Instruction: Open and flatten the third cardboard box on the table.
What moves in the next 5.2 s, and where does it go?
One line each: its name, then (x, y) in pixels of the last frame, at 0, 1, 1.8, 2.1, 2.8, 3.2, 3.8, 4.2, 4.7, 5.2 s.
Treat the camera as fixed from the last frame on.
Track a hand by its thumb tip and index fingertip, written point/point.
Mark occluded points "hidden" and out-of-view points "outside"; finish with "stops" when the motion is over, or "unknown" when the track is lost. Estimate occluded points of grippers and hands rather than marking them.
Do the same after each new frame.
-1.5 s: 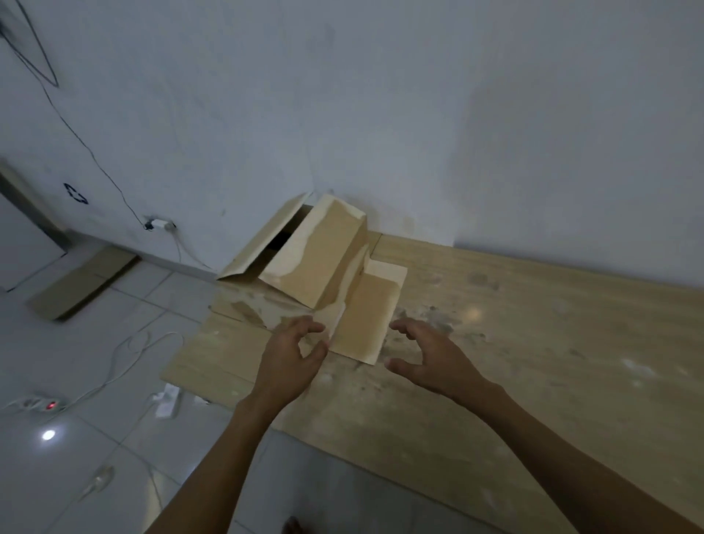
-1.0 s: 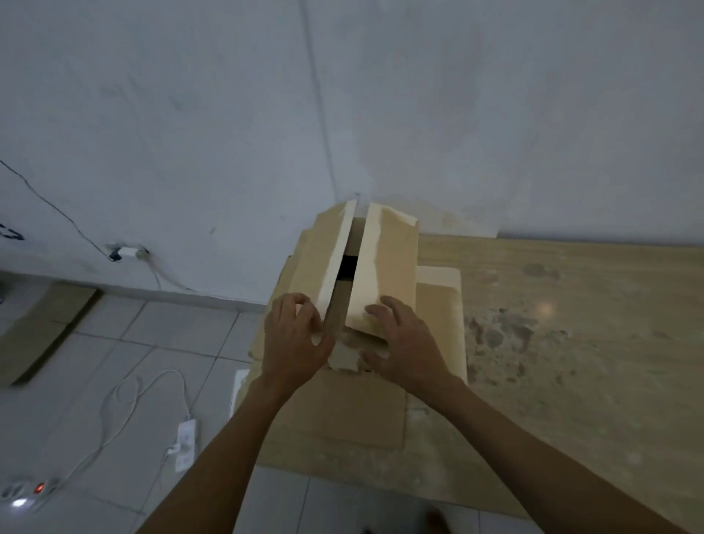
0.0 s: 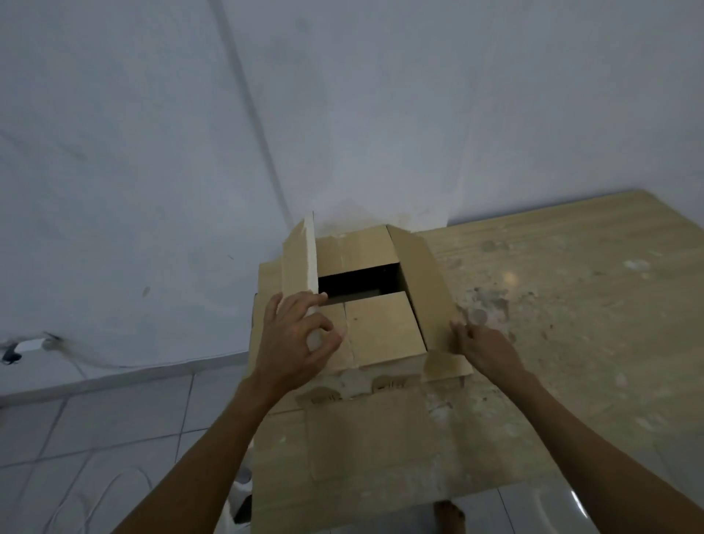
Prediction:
brown PICO cardboard box: (354, 314) (338, 326) (333, 327) (348, 318) (362, 292) (381, 278) (485, 283) (500, 357) (468, 378) (442, 355)
left hand: (340, 327)/(329, 332) (315, 321)/(295, 299) (355, 443)/(361, 375) (361, 411)/(358, 364) (351, 359)/(342, 339) (329, 311)/(312, 334) (341, 337)/(333, 333) (364, 399)/(352, 386) (372, 431)/(347, 430) (410, 380)/(371, 366)
right hand: (451, 321)/(461, 347) (432, 336)/(441, 334) (427, 320)/(430, 314) (376, 304)/(381, 307) (361, 199)/(356, 179) (404, 161)/(398, 162) (654, 268)/(632, 250) (659, 338)/(637, 328) (559, 408)/(541, 381) (481, 370)/(477, 356)

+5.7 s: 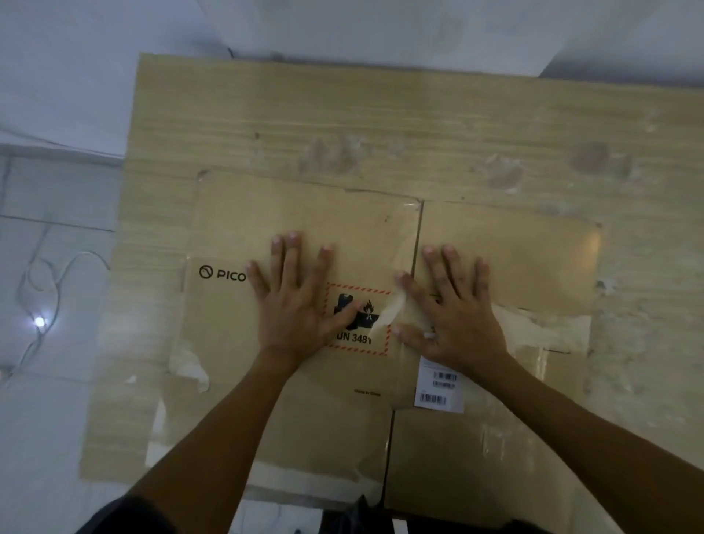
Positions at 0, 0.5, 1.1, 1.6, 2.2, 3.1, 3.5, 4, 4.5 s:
brown PICO cardboard box: (383, 347) (379, 356) (376, 368) (393, 376) outside outside outside outside outside
left hand: (357, 301)/(323, 243) (338, 378)/(308, 322) (321, 406)/(299, 356) (259, 350)/(178, 340) (594, 450)/(389, 331) outside outside outside outside
right hand: (397, 323)/(406, 265) (411, 402)/(425, 346) (422, 438)/(438, 383) (543, 408)/(613, 393) outside outside outside outside outside

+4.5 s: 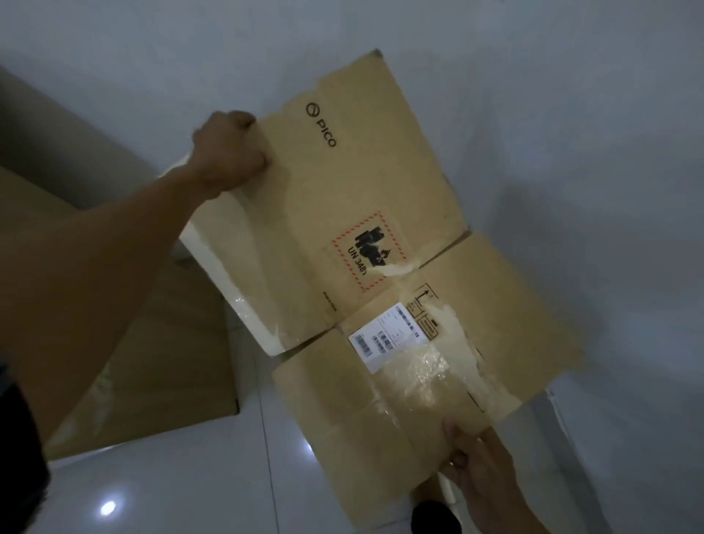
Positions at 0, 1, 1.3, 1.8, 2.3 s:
brown PICO cardboard box: (374, 288) (363, 321) (364, 326) (369, 323) (368, 318)
left hand: (270, 158)/(255, 125) (328, 321)/(332, 315) (348, 339)/(343, 327) (370, 400)/(356, 352) (361, 393)/(351, 357)
right hand: (434, 429)/(444, 404) (368, 372)/(369, 358) (373, 362)/(374, 351) (385, 385)/(394, 391) (398, 368)/(401, 343)

